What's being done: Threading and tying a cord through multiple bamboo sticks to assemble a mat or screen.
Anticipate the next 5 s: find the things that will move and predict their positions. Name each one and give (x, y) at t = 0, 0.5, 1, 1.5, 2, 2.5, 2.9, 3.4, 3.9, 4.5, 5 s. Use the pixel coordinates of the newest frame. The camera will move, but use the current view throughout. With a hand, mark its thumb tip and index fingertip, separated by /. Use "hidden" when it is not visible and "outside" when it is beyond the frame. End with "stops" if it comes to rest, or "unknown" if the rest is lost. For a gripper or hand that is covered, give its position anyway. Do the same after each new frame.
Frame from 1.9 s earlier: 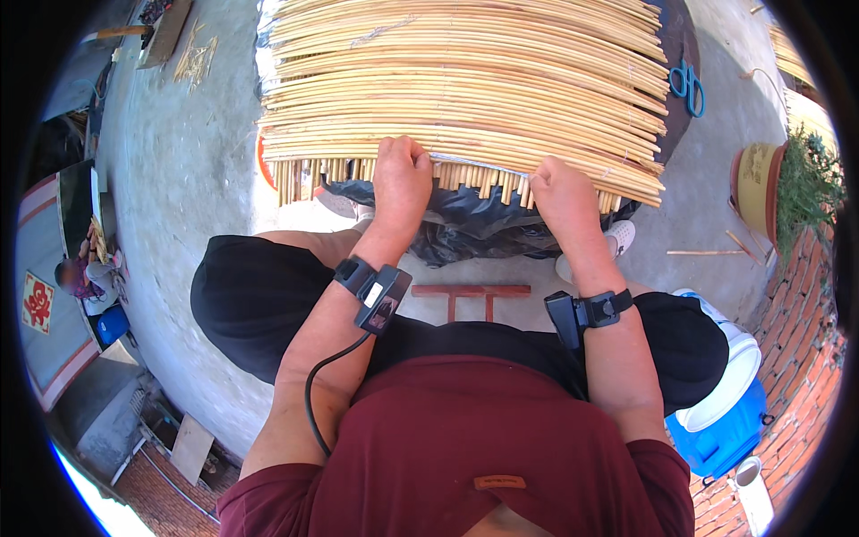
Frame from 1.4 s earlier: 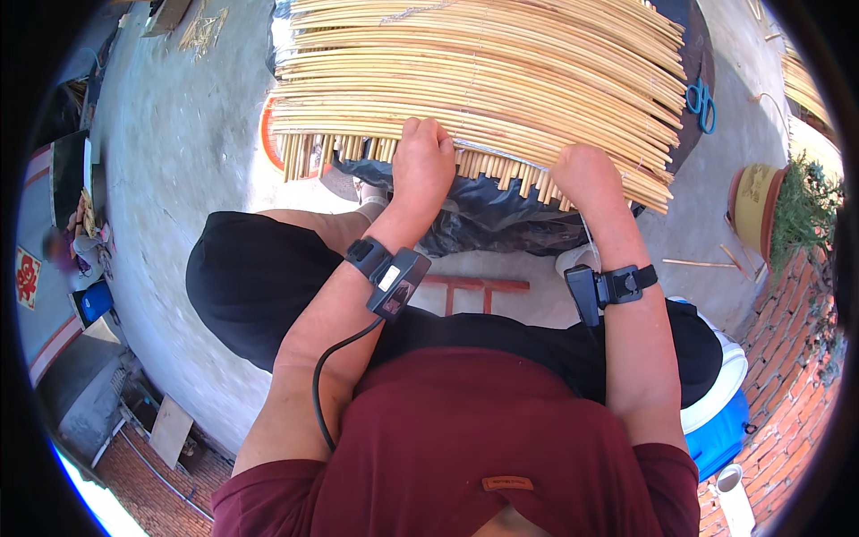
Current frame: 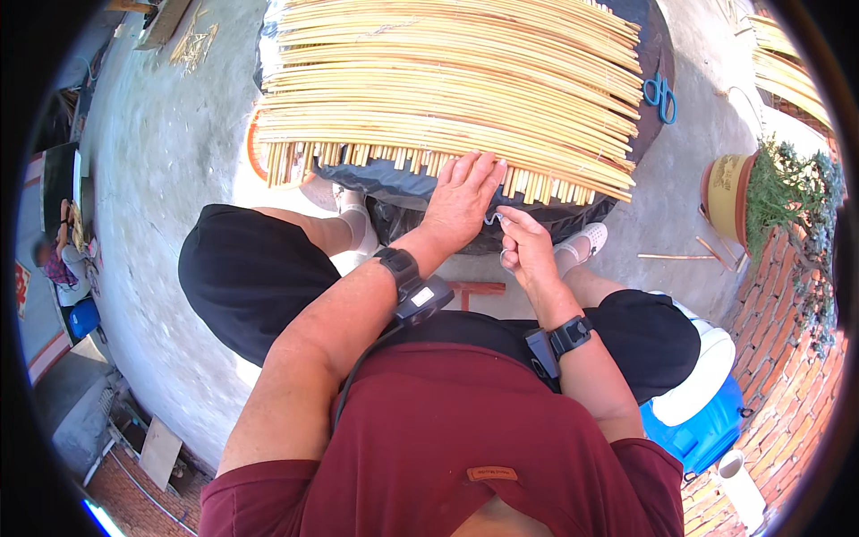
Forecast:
white cord with needle: (491, 219) (489, 232) (481, 236) (483, 232) (483, 251) (492, 238) (506, 298) (494, 284) (486, 313) (432, 296) (437, 312)
left hand: (484, 194)/(503, 162) (490, 190)/(501, 159) (484, 191)/(503, 157) (489, 191)/(501, 159) (476, 218)/(496, 189) (472, 203)/(494, 174) (504, 291)/(505, 286) (448, 252)/(443, 254) (412, 230)/(404, 194) (261, 246)/(264, 252) (162, 283)/(138, 265)
right hand: (502, 219)/(496, 212) (505, 199)/(503, 193) (501, 205)/(501, 190) (507, 201)/(506, 190) (498, 219)/(502, 218) (502, 226)/(492, 212) (516, 275)/(516, 264) (537, 289)/(529, 292) (537, 324)/(540, 327) (610, 325)/(607, 328) (587, 326)/(588, 325)

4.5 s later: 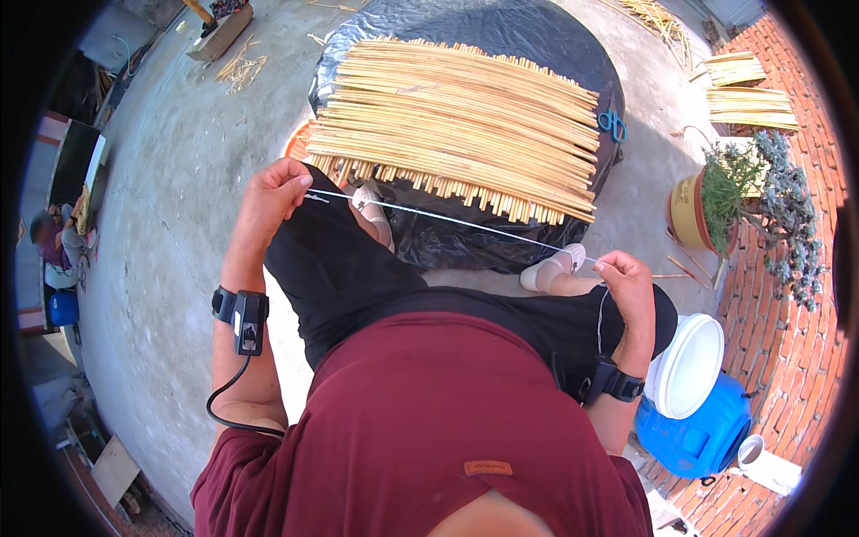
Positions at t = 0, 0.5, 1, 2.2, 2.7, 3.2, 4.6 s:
white cord with needle: (456, 222) (455, 253) (480, 247) (466, 276) (522, 256) (527, 243) (529, 191)
left hand: (327, 175)/(328, 181) (219, 191)/(207, 164) (432, 235)/(425, 237) (217, 215)/(212, 191) (494, 216)/(494, 227) (483, 221)/(484, 226) (490, 224)/(493, 230)
right hand: (594, 264)/(593, 269) (574, 252)/(575, 254) (579, 281)/(580, 282) (678, 255)/(675, 257) (626, 262)/(629, 264) (630, 208)/(638, 212) (596, 91)/(590, 94)

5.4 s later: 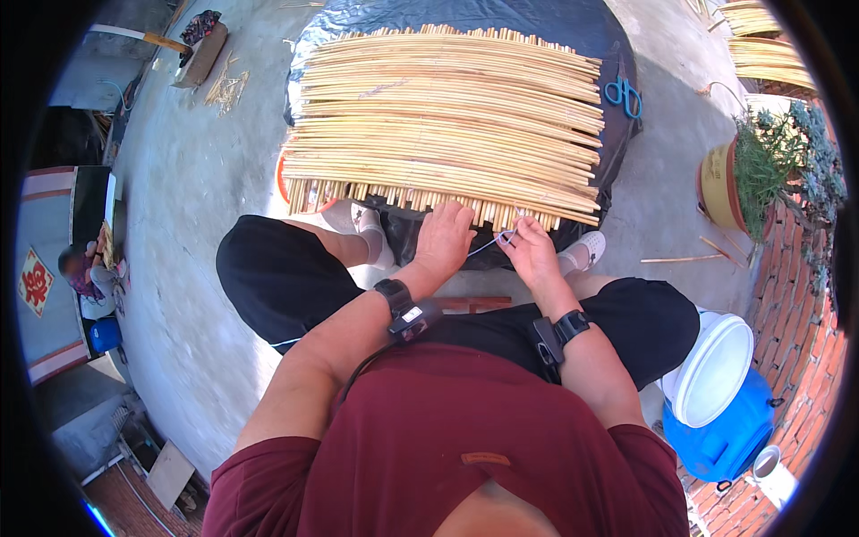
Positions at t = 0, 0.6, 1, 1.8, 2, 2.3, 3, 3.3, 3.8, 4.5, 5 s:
bamboo stick mat: (446, 121) (457, 100) (456, 16) outside outside outside outside outside outside outside outside
white cord with needle: (481, 248) (459, 240) (451, 131) (466, 275) (503, 264) (562, 225) (626, 162) (608, 178) (546, 207) (593, 176) (639, 119)
left hand: (474, 236)/(474, 221) (453, 179)/(453, 174) outside unknown
right hand: (522, 216)/(521, 217) (517, 239)/(514, 241) (544, 221)/(538, 227) (589, 196)/(581, 201) (631, 200)/(631, 192) (721, 90)/(726, 73) outside outside (717, 0)/(714, 1) outside unknown

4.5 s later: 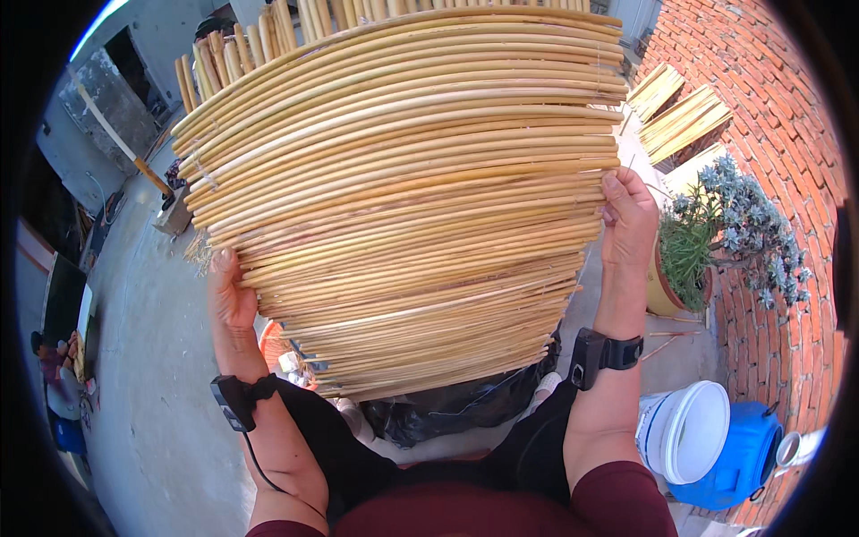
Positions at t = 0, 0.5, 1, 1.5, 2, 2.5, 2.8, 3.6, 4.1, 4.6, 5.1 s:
bamboo stick mat: (416, 208) (456, 149) (459, 254) (518, 339) (515, 298) (517, 307) (520, 309) (517, 313) (507, 322) (510, 321) (516, 310)
white cord with needle: (544, 362) (566, 337) (591, 343) hidden hidden hidden hidden hidden hidden hidden hidden
left hand: (230, 244)/(238, 224) (191, 270)/(197, 232) (295, 371)/(279, 326) (401, 422)/(395, 397) (426, 390)/(455, 366) (541, 284)/(569, 223) (590, 244)/(611, 210) (436, 388)/(444, 386) (423, 379)/(432, 372) (426, 375)/(435, 372) (364, 328)/(371, 329)
right hand: (614, 172)/(614, 169) (653, 184)/(652, 167) (611, 182)/(607, 178) (631, 247)/(626, 239) (592, 222)/(583, 213) (603, 244)/(596, 235) (603, 247)/(599, 242) unknown

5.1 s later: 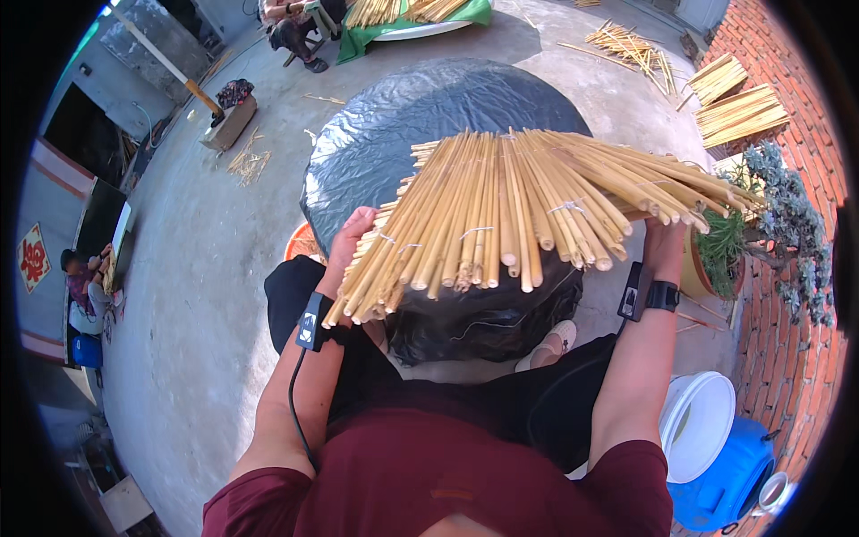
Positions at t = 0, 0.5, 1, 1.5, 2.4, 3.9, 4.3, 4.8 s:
bamboo stick mat: (510, 208) (515, 77) (506, 61) (517, 50) (492, 60) (519, 58) stops
white cord with needle: hidden (574, 252) (613, 246) (598, 237) (561, 268) (598, 252) (597, 255) (593, 258)
left hand: (364, 214)/(371, 216) (291, 142)/(295, 146) (281, 87)/(284, 98) (304, 61)/(307, 69) (317, 60)/(325, 65) (309, 66)/(314, 70) (311, 68)/(315, 70) (315, 62)/(319, 65)
right hand: (676, 165)/(666, 151) (688, 121)/(683, 122) (699, 121)/(694, 123) (695, 114)/(692, 114) (696, 121)/(690, 118) (680, 84)/(678, 78) (676, 92)/(678, 88) (674, 92)/(676, 98)

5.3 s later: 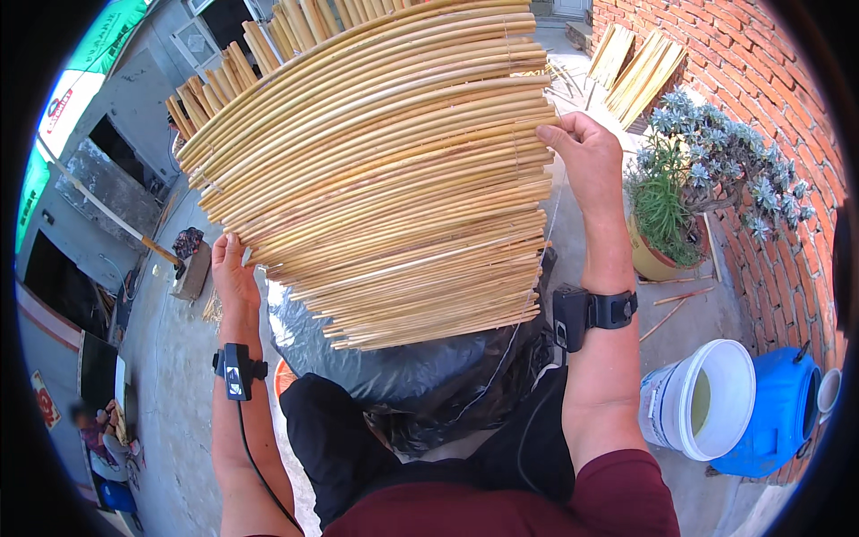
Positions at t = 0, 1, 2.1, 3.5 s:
bamboo stick mat: (387, 175) (364, 179) (515, 377) (546, 331)
left hand: (229, 230)/(233, 231) (214, 289)/(211, 275) (442, 459)/(453, 438) (580, 174)/(562, 171)
right hand: (537, 125)/(543, 130) (524, 133)/(526, 114) (631, 230)/(630, 225) (619, 309)/(617, 309)

